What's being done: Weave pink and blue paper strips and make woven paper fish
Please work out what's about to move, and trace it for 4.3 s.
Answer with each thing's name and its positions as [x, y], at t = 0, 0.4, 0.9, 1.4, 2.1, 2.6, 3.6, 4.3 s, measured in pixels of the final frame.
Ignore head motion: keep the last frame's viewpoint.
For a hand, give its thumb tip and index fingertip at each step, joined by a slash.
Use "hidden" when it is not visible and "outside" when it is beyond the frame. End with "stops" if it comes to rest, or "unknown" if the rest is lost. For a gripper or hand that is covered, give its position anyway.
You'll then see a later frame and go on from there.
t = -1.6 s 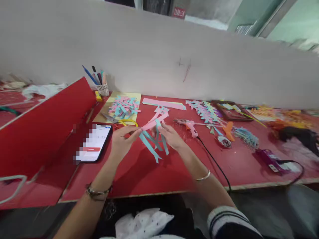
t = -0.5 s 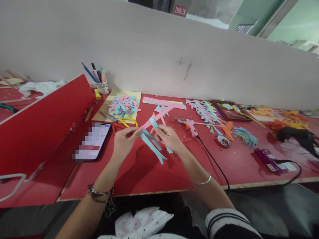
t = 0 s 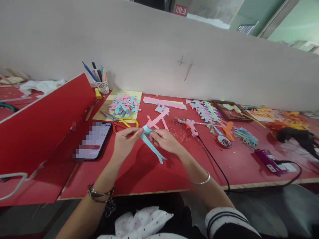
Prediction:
woven bundle of blue and pink paper strips: [149, 132] [149, 133] [150, 134] [153, 133] [150, 140] [155, 156] [148, 158] [149, 158]
right hand: [150, 133]/[152, 143] [146, 133]/[146, 128] [145, 130]/[146, 132] [150, 128]/[151, 130] [145, 140]/[147, 143] [154, 153]/[153, 156] [146, 170]/[142, 153] [145, 168]/[144, 153]

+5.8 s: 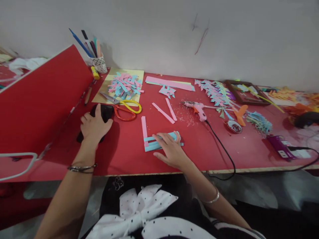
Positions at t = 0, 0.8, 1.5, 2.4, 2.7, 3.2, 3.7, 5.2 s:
left hand: [111, 117]/[97, 104] [151, 145]/[149, 131] [152, 145]/[150, 131] [150, 146]/[153, 134] stops
right hand: [153, 151]/[153, 137] [160, 138]/[156, 135] [152, 139]/[153, 137] [154, 137]/[154, 139] [154, 138]/[155, 139] [173, 133]/[171, 135] [157, 148]/[156, 147] [166, 145]/[168, 149]

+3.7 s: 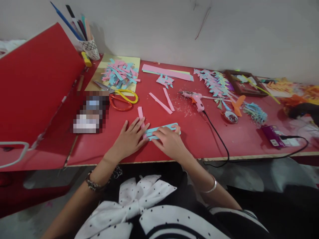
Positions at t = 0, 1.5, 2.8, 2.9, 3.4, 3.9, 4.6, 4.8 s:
right hand: [154, 137]/[154, 137] [163, 134]/[166, 139] [153, 138]/[152, 135] [153, 138]/[152, 135] [154, 139]/[152, 137] [155, 143]/[153, 134] [158, 143]/[155, 130] [154, 142]/[152, 128]

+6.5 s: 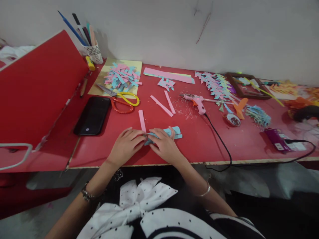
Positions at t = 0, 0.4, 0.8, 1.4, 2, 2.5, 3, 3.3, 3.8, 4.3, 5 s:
left hand: [142, 140]/[145, 140] [138, 145]/[146, 147] [144, 146]/[147, 147] [143, 145]/[147, 146] [149, 147]/[147, 145] [145, 139]/[145, 141] stops
right hand: [150, 142]/[145, 137] [155, 140]/[152, 133] [165, 138]/[166, 134] [174, 134]/[170, 134] [168, 134]/[171, 141] [155, 135]/[151, 142] [166, 137]/[164, 133] [162, 137]/[163, 135] [168, 135]/[166, 135] [163, 136]/[163, 134] [170, 134]/[164, 134]

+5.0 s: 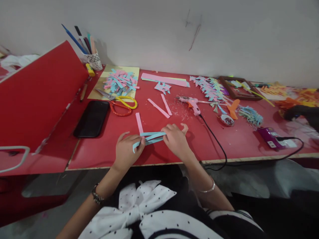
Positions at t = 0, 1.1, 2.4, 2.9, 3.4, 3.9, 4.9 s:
woven bundle of blue and pink paper strips: [152, 137] [147, 137] [148, 138] [148, 139] [151, 139] [151, 139] [145, 137]
right hand: [167, 134]/[161, 135] [143, 137]/[136, 140] [147, 132]/[147, 135] [146, 134]/[147, 136] [159, 133]/[160, 134] [165, 131]/[167, 136] [144, 132]/[147, 137]

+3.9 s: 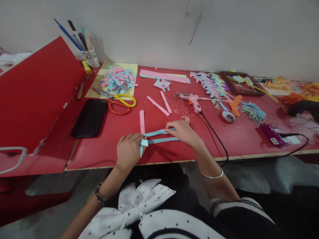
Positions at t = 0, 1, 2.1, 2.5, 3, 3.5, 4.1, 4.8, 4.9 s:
woven bundle of blue and pink paper strips: [151, 137] [144, 136] [149, 136] [145, 135] [144, 134] [153, 138] [156, 138] [154, 138] [154, 138]
long folded pink paper strip: [158, 106] [158, 106] [161, 104] [157, 135] [151, 155] [149, 156] [152, 158] stops
left hand: [145, 138]/[144, 142] [146, 135]/[143, 138] [143, 133]/[139, 140] [143, 133]/[140, 139] [143, 134]/[139, 141] [147, 142]/[145, 141] [145, 144]/[144, 142] stops
right hand: [164, 130]/[166, 134] [142, 131]/[146, 136] [158, 113]/[159, 119] [152, 144]/[146, 146] [149, 157]/[145, 150] [149, 158]/[147, 149] [158, 152]/[147, 150] [163, 143]/[154, 139] [163, 141]/[155, 138]

